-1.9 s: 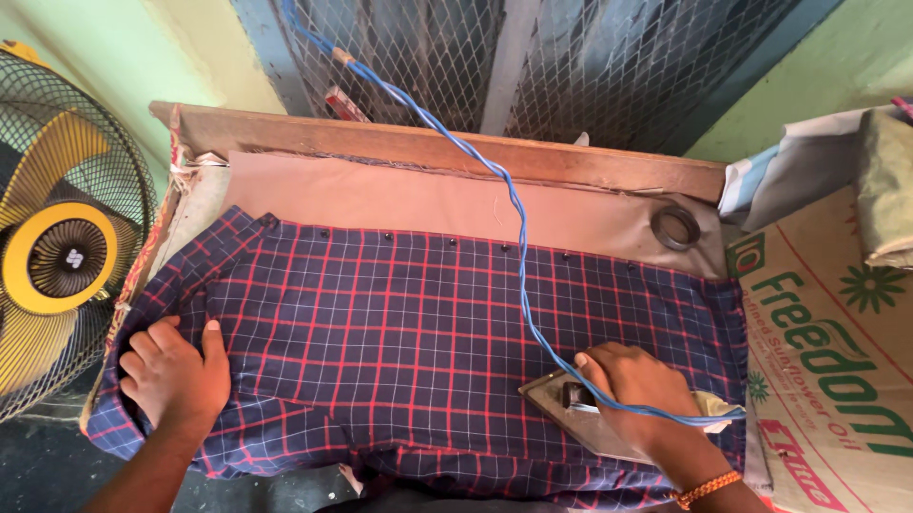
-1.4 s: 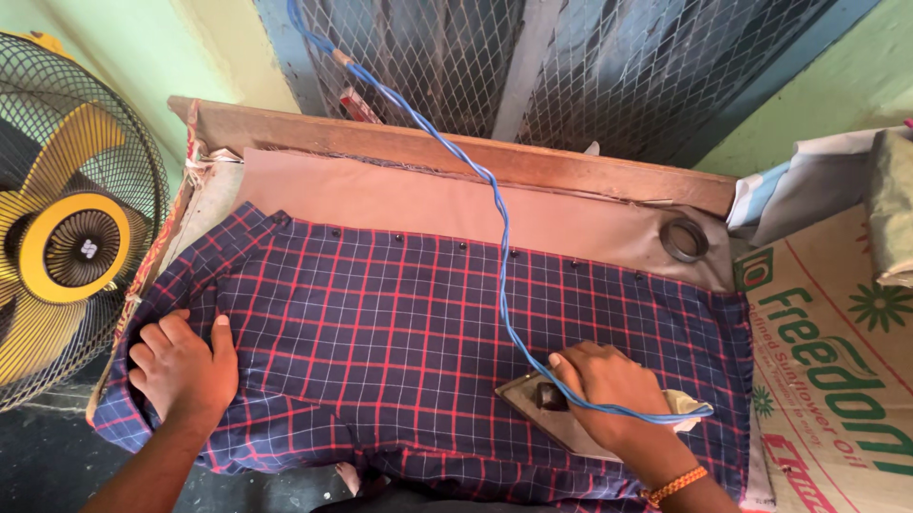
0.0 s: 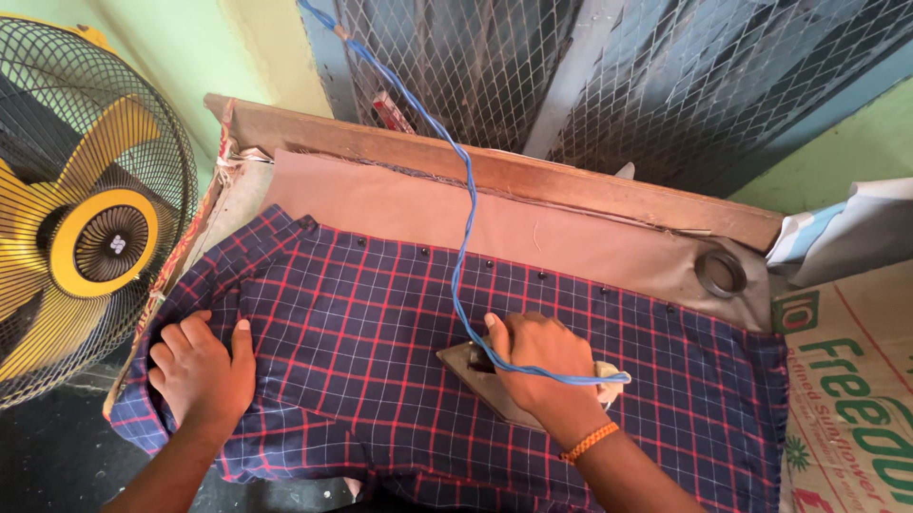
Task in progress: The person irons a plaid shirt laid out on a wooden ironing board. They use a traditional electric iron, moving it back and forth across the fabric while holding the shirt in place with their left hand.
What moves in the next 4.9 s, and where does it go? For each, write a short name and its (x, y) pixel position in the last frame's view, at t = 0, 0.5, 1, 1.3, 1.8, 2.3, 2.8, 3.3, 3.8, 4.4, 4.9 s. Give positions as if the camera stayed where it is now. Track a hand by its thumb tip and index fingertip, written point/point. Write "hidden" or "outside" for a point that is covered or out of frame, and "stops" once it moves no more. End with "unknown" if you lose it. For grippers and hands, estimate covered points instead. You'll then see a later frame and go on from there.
metal electric iron with blue cord: (519, 375) (500, 349) (478, 318) (457, 300) (411, 292) (346, 306) (341, 327) (357, 350) (397, 363) (509, 369) (609, 380)
left hand: (247, 329)/(205, 318) (246, 328)/(204, 319) (246, 327)/(204, 318) (245, 326)/(201, 316) (241, 319)/(199, 313) (237, 316)/(194, 311) (235, 315)/(193, 311) (238, 315)/(196, 312) (241, 319)/(199, 311) stops
right hand: (492, 319)/(508, 341) (470, 290)/(498, 323) (446, 260)/(476, 302) (423, 244)/(454, 276) (369, 236)/(406, 271) (297, 260)/(336, 288) (290, 292)/(326, 308) (311, 315)/(351, 332) (357, 322)/(396, 343) (477, 320)/(505, 340) (580, 319)/(596, 340)

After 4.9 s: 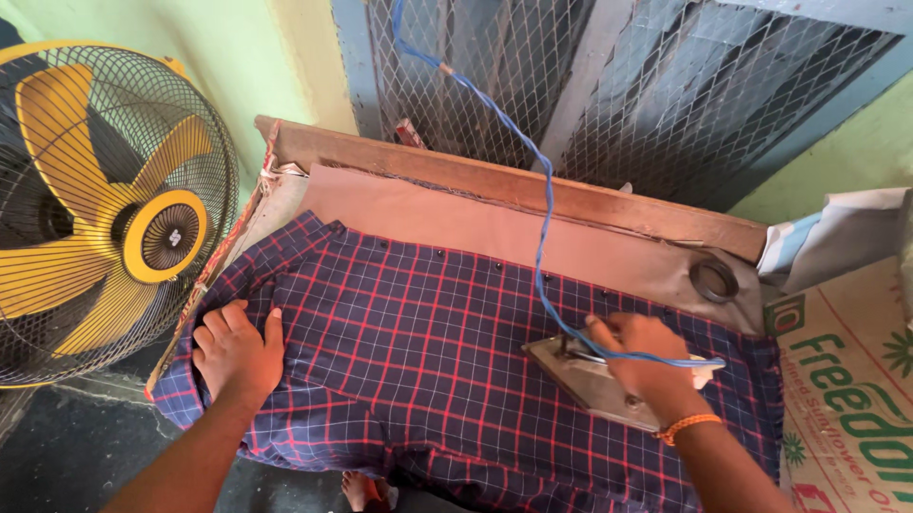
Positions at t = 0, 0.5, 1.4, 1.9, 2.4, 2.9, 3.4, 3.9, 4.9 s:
metal electric iron with blue cord: (618, 376) (676, 391) (656, 425) (627, 447) (583, 427) (559, 419) (565, 383) (550, 343) (513, 411)
right hand: (590, 318)/(604, 340) (659, 329)/(668, 361) (649, 371)/(659, 385) (600, 422)/(614, 407) (545, 423)/(561, 405) (526, 431)/(542, 409) (535, 360)/(556, 355) (519, 312)/(541, 311) (474, 423)/(481, 390)

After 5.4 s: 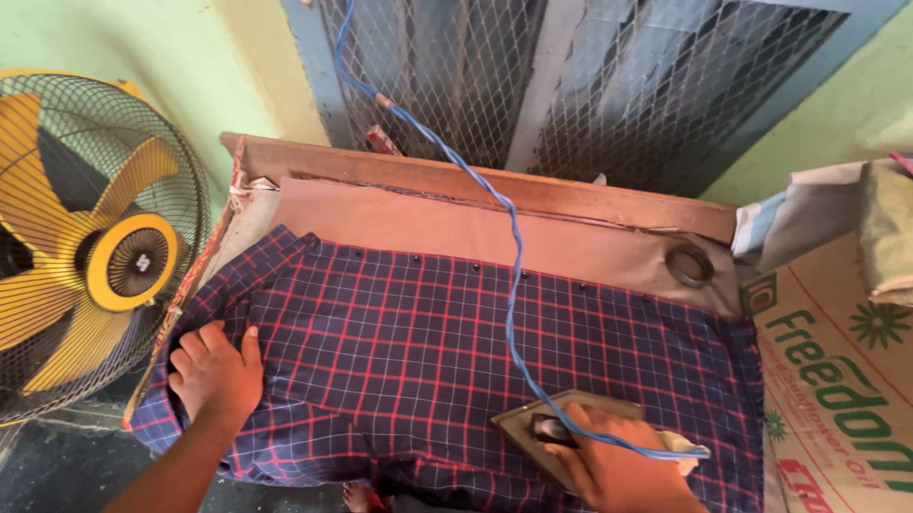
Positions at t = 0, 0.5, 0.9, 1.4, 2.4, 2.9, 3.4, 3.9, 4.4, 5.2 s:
metal electric iron with blue cord: (586, 440) (681, 481) (709, 473) (641, 439) (445, 408) (466, 433) (524, 453) (612, 478) (676, 473) (706, 456)
right hand: (557, 451)/(558, 415) (646, 480)/(657, 438) (685, 459)/(689, 436) (602, 428)/(601, 407) (402, 426)/(410, 397) (424, 458)/(440, 427) (490, 482)/(504, 446) (582, 501)/(595, 464) (657, 474)/(663, 432) (693, 442)/(718, 439)

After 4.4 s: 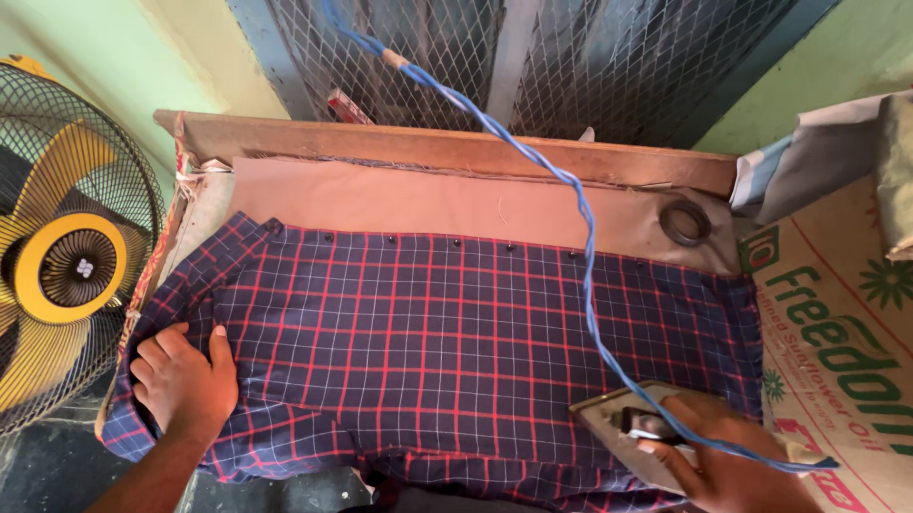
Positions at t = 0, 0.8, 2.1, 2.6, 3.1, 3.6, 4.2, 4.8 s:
metal electric iron with blue cord: (668, 439) (698, 417) (644, 338) (567, 314) (484, 295) (417, 286) (320, 284) (295, 340)
left hand: (223, 335)/(180, 330) (224, 336)/(181, 331) (210, 341)/(172, 336) (206, 339)/(169, 334) (200, 343)/(164, 335) (175, 344)/(164, 332) (164, 342)/(160, 332) (193, 335)/(162, 336)
right hand: (648, 442)/(653, 398) (684, 404)/(709, 398) (610, 296)/(653, 316) (523, 284)/(567, 291) (432, 273)/(476, 269) (355, 264)/(406, 262) (251, 282)/(311, 272) (221, 364)/(277, 335)

